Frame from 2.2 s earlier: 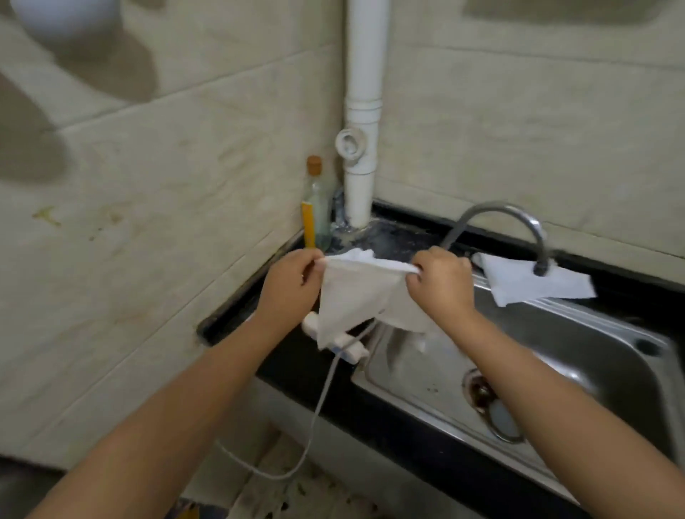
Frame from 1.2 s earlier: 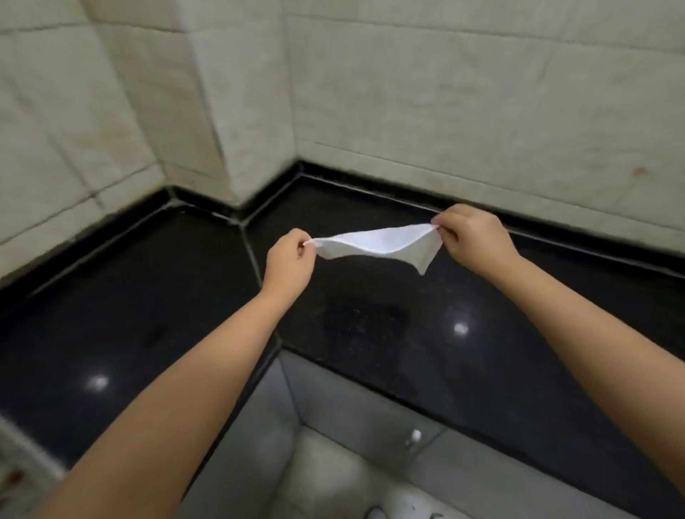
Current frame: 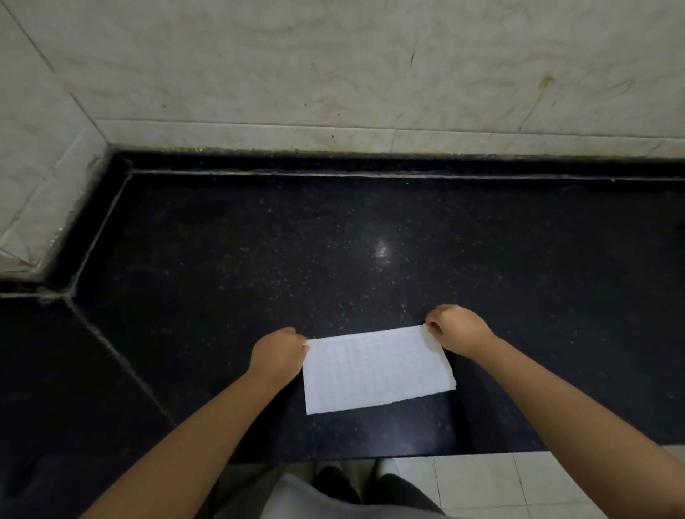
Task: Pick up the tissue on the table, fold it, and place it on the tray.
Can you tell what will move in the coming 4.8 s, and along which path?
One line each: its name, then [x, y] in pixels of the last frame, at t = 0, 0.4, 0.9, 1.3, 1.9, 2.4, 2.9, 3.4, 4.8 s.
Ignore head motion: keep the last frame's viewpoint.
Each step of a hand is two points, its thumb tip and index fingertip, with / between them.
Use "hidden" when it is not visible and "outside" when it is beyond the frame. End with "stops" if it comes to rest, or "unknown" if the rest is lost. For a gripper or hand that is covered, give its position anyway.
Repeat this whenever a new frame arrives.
white tissue: [377, 369] [378, 367] [393, 272] [383, 327] [383, 327] [336, 320] [328, 330] [337, 330] outside
left hand: [306, 335]/[301, 338] [309, 362]/[309, 350] [307, 304]/[305, 305] [325, 353]/[321, 347] [341, 331]/[322, 300] [289, 358]/[272, 333] [274, 400]/[273, 391] [270, 406]/[270, 394] outside
right hand: [433, 318]/[430, 324] [433, 323]/[425, 320] [465, 281]/[454, 279] [448, 335]/[458, 329] [440, 336]/[449, 336] [338, 337]/[340, 343] [336, 329]/[336, 334] [321, 360]/[327, 352] outside

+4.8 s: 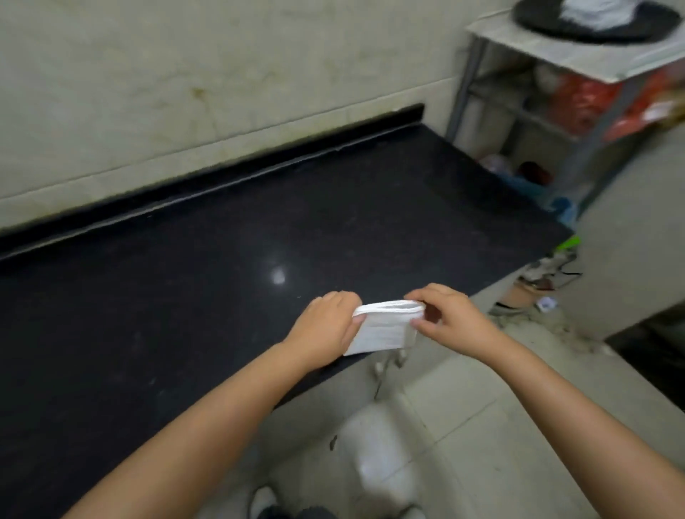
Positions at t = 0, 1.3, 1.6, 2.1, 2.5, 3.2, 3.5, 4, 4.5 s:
white tissue: [382, 325] outside outside outside outside hidden hidden hidden hidden
left hand: [364, 307]/[356, 308] outside outside outside outside unknown
right hand: [412, 318]/[402, 300] outside outside outside outside unknown

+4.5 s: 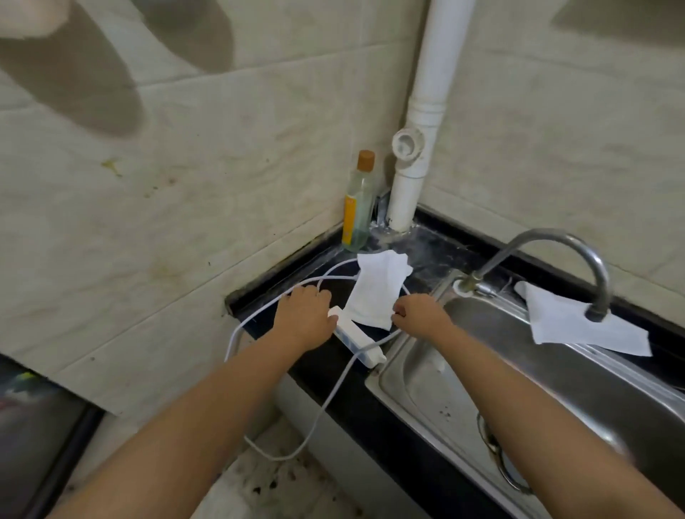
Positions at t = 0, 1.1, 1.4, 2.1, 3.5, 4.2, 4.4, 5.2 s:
white tissue: [378, 287] [436, 302] [565, 418] hidden hidden hidden hidden hidden
left hand: [337, 311]/[324, 297] [459, 278]/[441, 283] [653, 340]/[598, 351] unknown
right hand: [395, 316]/[398, 314] [477, 283]/[465, 285] [662, 396]/[651, 378] unknown

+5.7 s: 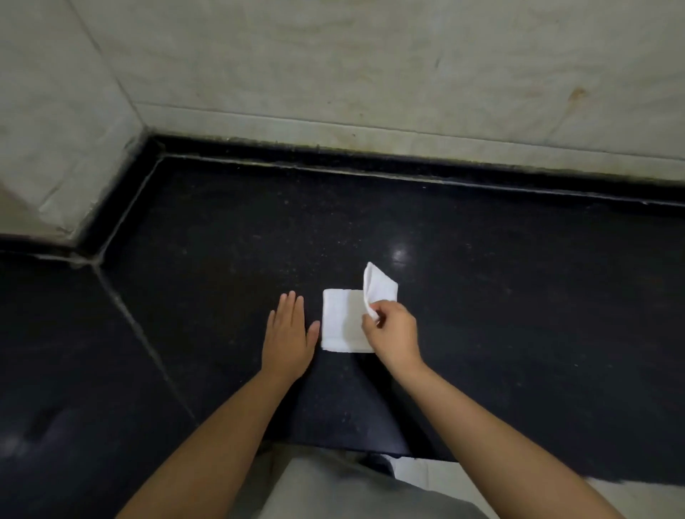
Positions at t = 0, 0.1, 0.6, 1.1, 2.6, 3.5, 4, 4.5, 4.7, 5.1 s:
white tissue: [360, 314] [353, 307] [349, 311] [354, 320] outside outside outside outside outside hidden
left hand: [313, 316]/[296, 291] [293, 327]/[271, 306] [271, 353]/[258, 328] [308, 359]/[310, 342] outside outside outside outside outside unknown
right hand: [369, 314]/[368, 309] [345, 327]/[344, 329] [359, 321]/[358, 330] [391, 375]/[372, 348] outside outside outside outside outside unknown

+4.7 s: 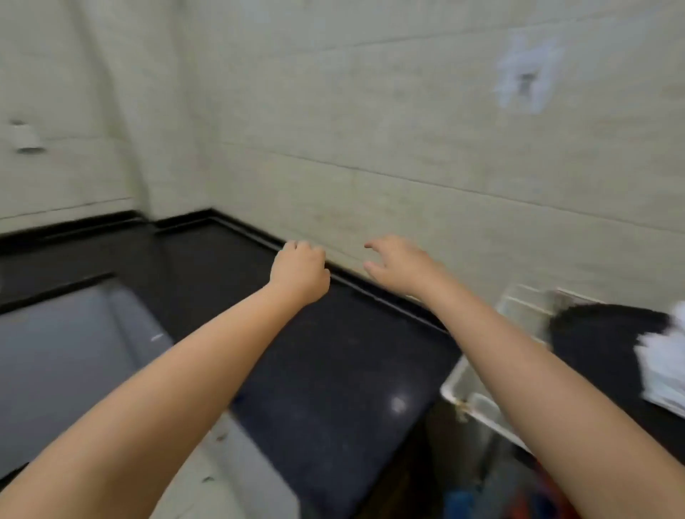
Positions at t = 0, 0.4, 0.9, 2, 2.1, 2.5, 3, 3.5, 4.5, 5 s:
white tissue: hidden outside outside outside outside outside outside outside [158, 225] [175, 277]
left hand: [326, 263]/[314, 258] outside outside outside outside outside outside outside [162, 205]/[168, 208] [160, 279]/[156, 282]
right hand: [364, 259]/[365, 240] outside outside outside outside outside outside outside [198, 218]/[204, 222] [174, 302]/[171, 304]

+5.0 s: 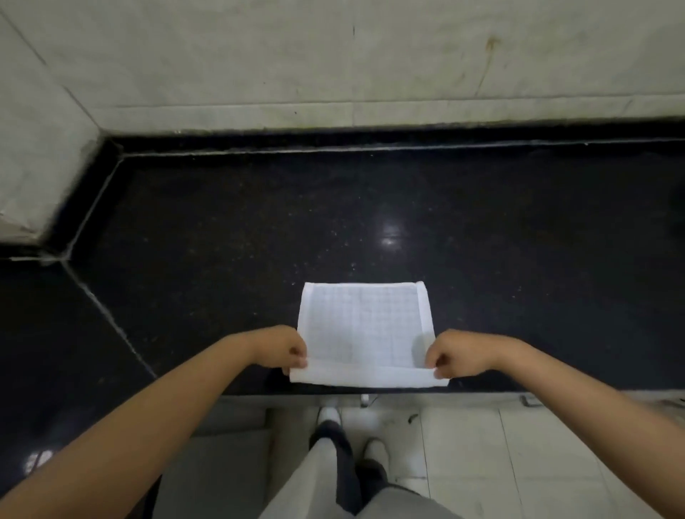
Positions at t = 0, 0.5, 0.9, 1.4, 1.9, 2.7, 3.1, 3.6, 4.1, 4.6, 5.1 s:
white tissue: [366, 334] [366, 312] [364, 314] [355, 270] [356, 276] [321, 279] [317, 276] [318, 276] [487, 320] outside outside
left hand: [307, 358]/[297, 368] [314, 275]/[312, 278] [294, 333]/[299, 312] [298, 306]/[296, 301] [327, 280]/[310, 251] [252, 303]/[245, 296] [266, 306]/[263, 299] [317, 322]/[316, 307] [459, 306]/[450, 311] outside outside
right hand: [434, 368]/[441, 375] [424, 284]/[421, 284] [424, 286]/[421, 289] [419, 302]/[423, 298] [416, 292]/[429, 292] [309, 324]/[302, 315] [301, 299]/[297, 292] [350, 311]/[338, 311] [517, 317]/[496, 313] outside outside

